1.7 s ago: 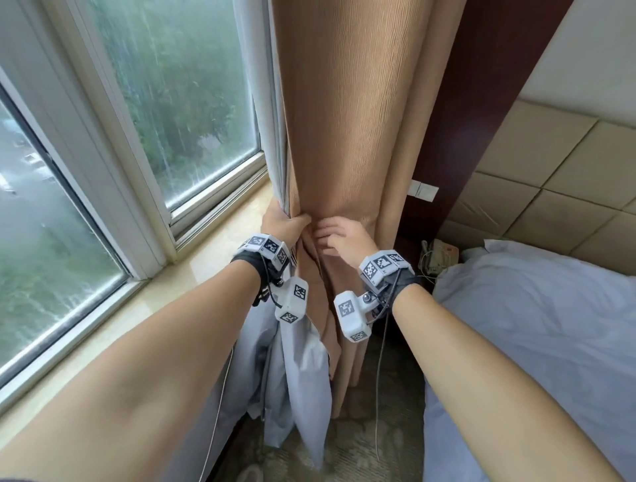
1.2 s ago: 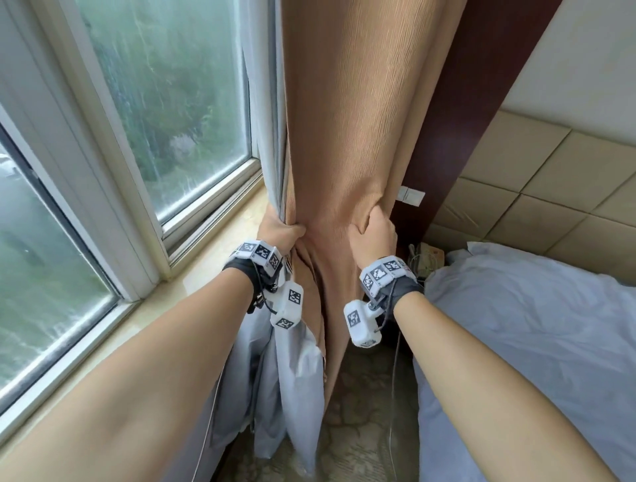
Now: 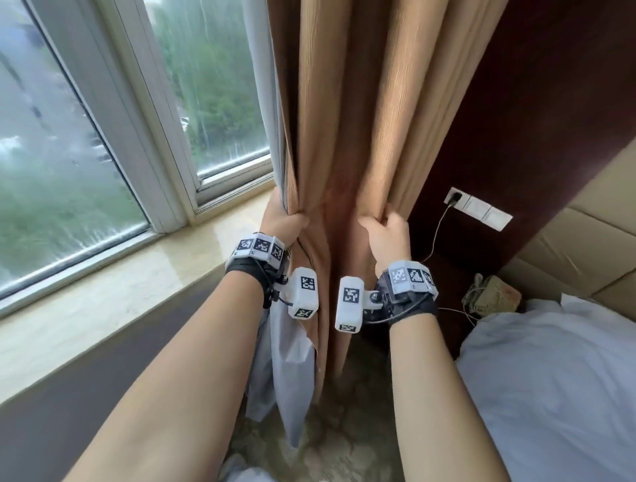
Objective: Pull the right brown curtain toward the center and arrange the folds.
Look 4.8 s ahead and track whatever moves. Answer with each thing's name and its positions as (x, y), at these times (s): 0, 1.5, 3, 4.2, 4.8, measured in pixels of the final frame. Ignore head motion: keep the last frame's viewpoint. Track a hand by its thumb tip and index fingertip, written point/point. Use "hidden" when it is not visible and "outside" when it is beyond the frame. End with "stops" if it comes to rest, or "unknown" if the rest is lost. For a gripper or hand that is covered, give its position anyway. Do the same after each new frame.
brown curtain with gray lining: (330, 194) (339, 165) (354, 156) (376, 154) (378, 157)
left hand: (305, 221)/(300, 193) (321, 208)/(310, 184) (347, 189)/(324, 170) (358, 195)/(332, 168) (363, 184)/(339, 168)
right hand: (360, 215)/(361, 211) (328, 194)/(327, 190) (355, 182)/(350, 170) (389, 176)/(384, 175) (392, 165)/(383, 174)

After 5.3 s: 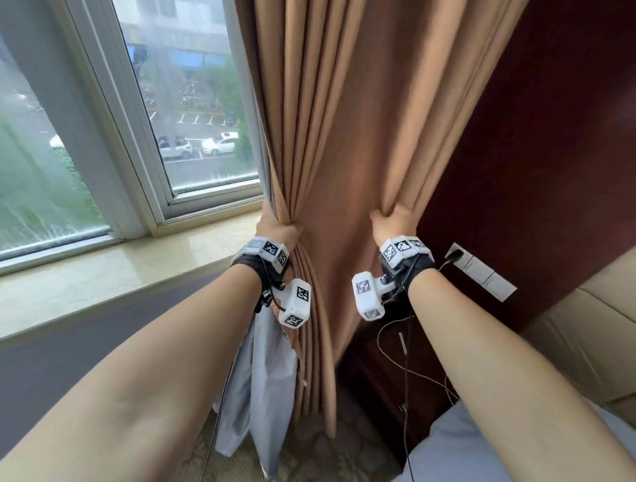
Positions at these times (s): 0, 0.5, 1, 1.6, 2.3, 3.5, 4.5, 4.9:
brown curtain with gray lining: (320, 194) (316, 197) (324, 203) (335, 189) (358, 182) (360, 178) (359, 175) (365, 173)
left hand: (295, 226)/(280, 204) (316, 245)/(296, 200) (304, 223)/(293, 200) (311, 213)/(295, 190) (380, 217)/(343, 186) (353, 211)/(327, 195) (349, 199)/(328, 177) (365, 204)/(339, 183)
right hand: (375, 209)/(382, 215) (305, 228)/(309, 224) (347, 235)/(338, 227) (387, 208)/(393, 209) (359, 203)/(352, 207) (376, 204)/(376, 207) (433, 189)/(440, 186) (400, 194)/(400, 201)

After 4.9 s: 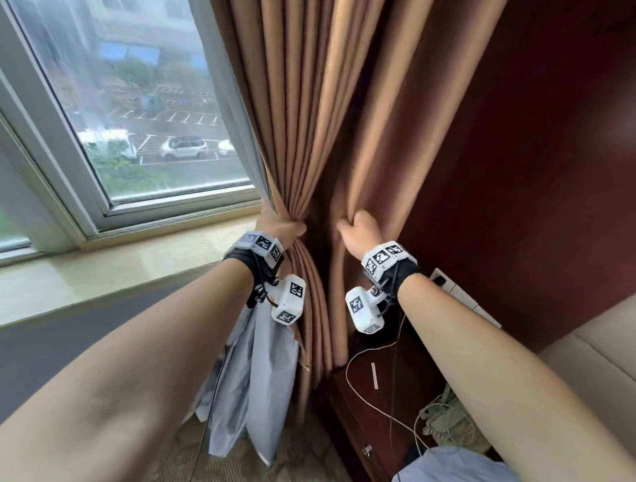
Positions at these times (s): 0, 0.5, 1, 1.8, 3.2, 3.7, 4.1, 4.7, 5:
brown curtain with gray lining: (306, 194) (327, 195) (312, 180) (300, 186) (299, 180) (310, 180) (306, 178) (294, 177) (292, 176)
left hand: (303, 229)/(280, 203) (322, 218)/(295, 196) (309, 213)/(289, 189) (306, 221)/(289, 202) (310, 215)/(287, 185) (304, 218)/(294, 197) (318, 224)/(308, 182) (310, 190)/(293, 189) (304, 198)/(283, 183)
right hand: (344, 220)/(347, 227) (349, 221)/(333, 222) (375, 201)/(390, 197) (324, 192)/(309, 209) (280, 203)/(295, 186) (289, 192)/(310, 188) (286, 200)/(297, 197) (262, 182)/(293, 188) (254, 181)/(287, 186)

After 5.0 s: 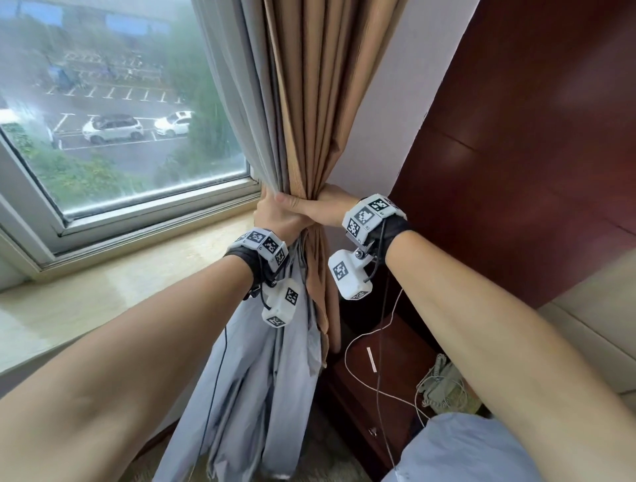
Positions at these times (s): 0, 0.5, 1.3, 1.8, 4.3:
brown curtain with gray lining: (303, 179) (300, 183) (298, 190) (297, 191) (296, 181)
brown fabric tieback: hidden hidden (316, 316) (317, 295) (310, 248)
left hand: (319, 204)/(287, 185) (303, 198)/(287, 197) (309, 213)/(288, 196) (311, 216)/(289, 195) (317, 226)/(300, 196)
right hand: (270, 192)/(294, 189) (298, 205)/(312, 203) (294, 257)/(300, 260) (306, 254)/(314, 255) (328, 203)/(313, 200)

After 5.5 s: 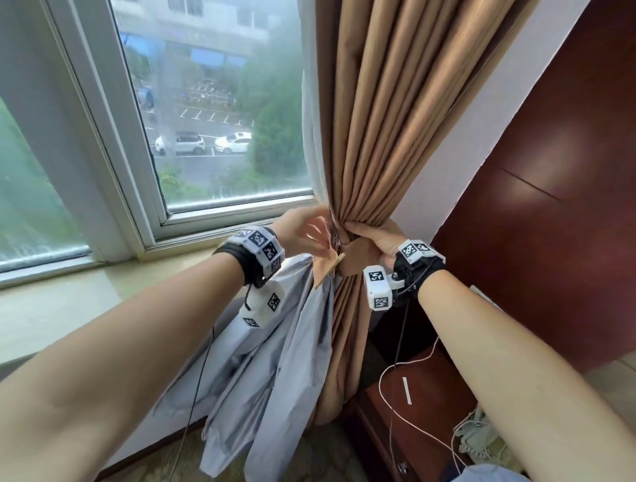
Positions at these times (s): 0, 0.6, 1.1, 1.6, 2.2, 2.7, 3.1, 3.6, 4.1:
brown curtain with gray lining: (358, 199) (364, 203) (348, 208) (338, 208) (317, 208) (324, 199) (323, 201) (330, 205) (339, 210)
brown fabric tieback: (350, 258) (353, 261) (346, 268) (311, 269) (287, 263) (297, 257) (299, 264) (304, 266) (315, 266)
left hand: (324, 256)/(328, 234) (347, 250)/(330, 252) (317, 253)/(310, 257) (304, 261)/(294, 260) (288, 256)/(271, 256) (292, 247)/(289, 242) (300, 250)/(296, 235) (305, 245)/(308, 243) (315, 251)/(310, 248)
right hand: (342, 226)/(353, 221) (348, 219)/(360, 220) (354, 233)/(373, 231) (327, 263)/(312, 245) (299, 260)/(294, 244) (307, 241)/(301, 246) (311, 242)/(306, 257) (295, 272)/(309, 246) (327, 269)/(325, 241)

